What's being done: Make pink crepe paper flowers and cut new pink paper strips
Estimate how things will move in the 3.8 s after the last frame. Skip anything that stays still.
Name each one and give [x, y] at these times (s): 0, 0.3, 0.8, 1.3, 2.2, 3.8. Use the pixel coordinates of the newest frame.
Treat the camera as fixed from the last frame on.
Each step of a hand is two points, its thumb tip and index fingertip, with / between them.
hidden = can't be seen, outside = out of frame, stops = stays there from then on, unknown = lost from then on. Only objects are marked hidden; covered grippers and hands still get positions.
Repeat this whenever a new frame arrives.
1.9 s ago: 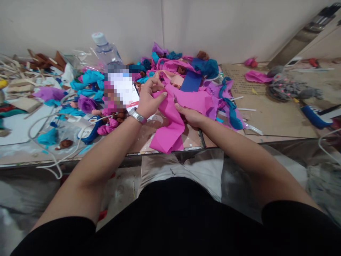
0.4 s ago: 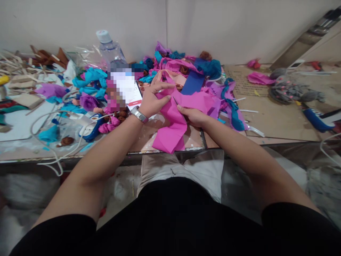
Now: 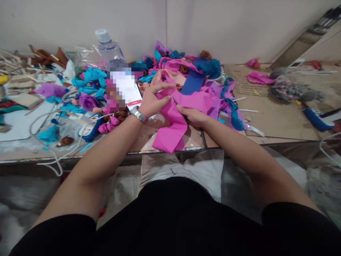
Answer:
left hand: [171, 97]/[175, 87] [171, 98]/[176, 87] [175, 100]/[178, 89] [175, 102]/[178, 89] [175, 104]/[179, 87] [179, 108]/[181, 87]

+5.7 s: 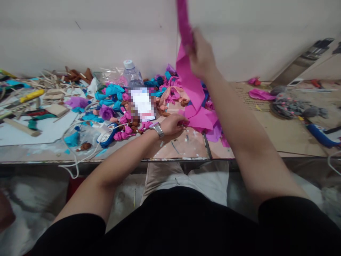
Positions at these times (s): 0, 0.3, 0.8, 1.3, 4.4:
long pink crepe paper strip: [201, 119] [200, 123] [203, 119] [188, 123] [154, 142]
pink crepe paper piece: [186, 64] [175, 87] [180, 90] [181, 93] [181, 93]
left hand: [185, 128]/[188, 124] [183, 126]/[186, 125] [181, 113]/[183, 112] [173, 127]/[169, 128] [184, 143]/[185, 141]
right hand: [183, 52]/[180, 52] [180, 90]/[178, 89] [192, 99]/[190, 98] [195, 121]/[188, 119] [179, 132]/[176, 128]

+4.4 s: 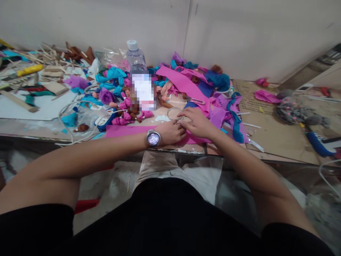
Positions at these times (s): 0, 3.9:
right hand: [177, 124]/[175, 120] [174, 136]/[160, 132]

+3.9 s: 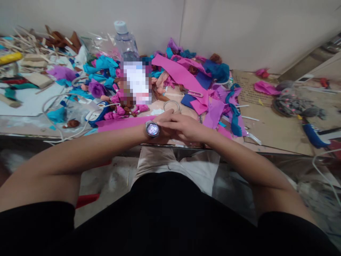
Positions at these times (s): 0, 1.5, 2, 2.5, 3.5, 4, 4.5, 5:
long pink crepe paper strip: [144, 122] [144, 123] [144, 123] [145, 123] [183, 124] [196, 117] [158, 128] [150, 127]
right hand: [171, 130]/[157, 126] [170, 130]/[154, 123] [171, 129]/[154, 123] [186, 120]/[168, 112] [223, 105]/[229, 91] [255, 96]/[269, 83] [208, 118]/[206, 112] [195, 114]/[196, 106]

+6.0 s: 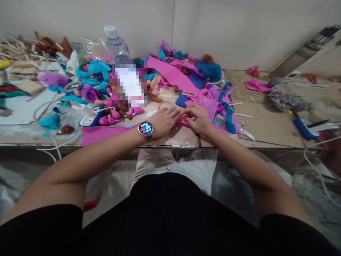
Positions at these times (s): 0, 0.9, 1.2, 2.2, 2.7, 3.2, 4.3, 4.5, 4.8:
long pink crepe paper strip: [136, 132] [148, 128] [152, 129] [157, 116] [132, 113] [128, 124] [113, 118] stops
left hand: [177, 125]/[184, 112] [154, 126]/[154, 111] [134, 129]/[133, 124] [97, 113]/[97, 112] [62, 95]/[53, 87] [92, 89]/[67, 65] [187, 141]/[185, 124] stops
right hand: [185, 117]/[181, 115] [192, 114]/[191, 111] [199, 111]/[200, 105] [219, 107]/[224, 102] [197, 117]/[198, 113] [186, 120]/[185, 117] [187, 124]/[185, 119] [189, 121]/[185, 117] [189, 122]/[185, 118]

